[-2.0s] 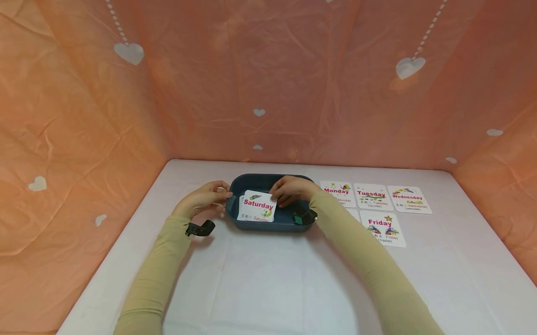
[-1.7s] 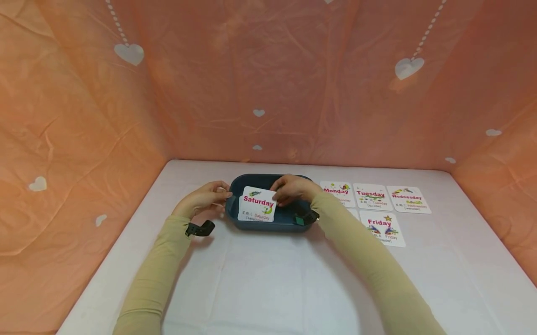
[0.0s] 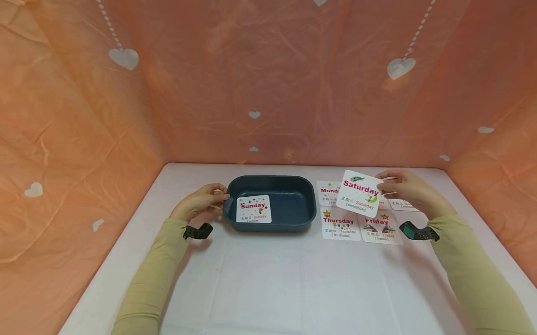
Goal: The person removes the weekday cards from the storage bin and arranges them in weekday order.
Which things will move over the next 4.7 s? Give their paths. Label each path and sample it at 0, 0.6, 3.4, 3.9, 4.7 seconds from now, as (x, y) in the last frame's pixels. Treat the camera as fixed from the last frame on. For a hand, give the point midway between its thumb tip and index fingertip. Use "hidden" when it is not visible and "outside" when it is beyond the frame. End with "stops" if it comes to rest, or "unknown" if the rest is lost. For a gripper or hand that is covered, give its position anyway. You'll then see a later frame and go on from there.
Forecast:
Saturday flashcard: hidden (405, 207) hidden (420, 230) (420, 230)

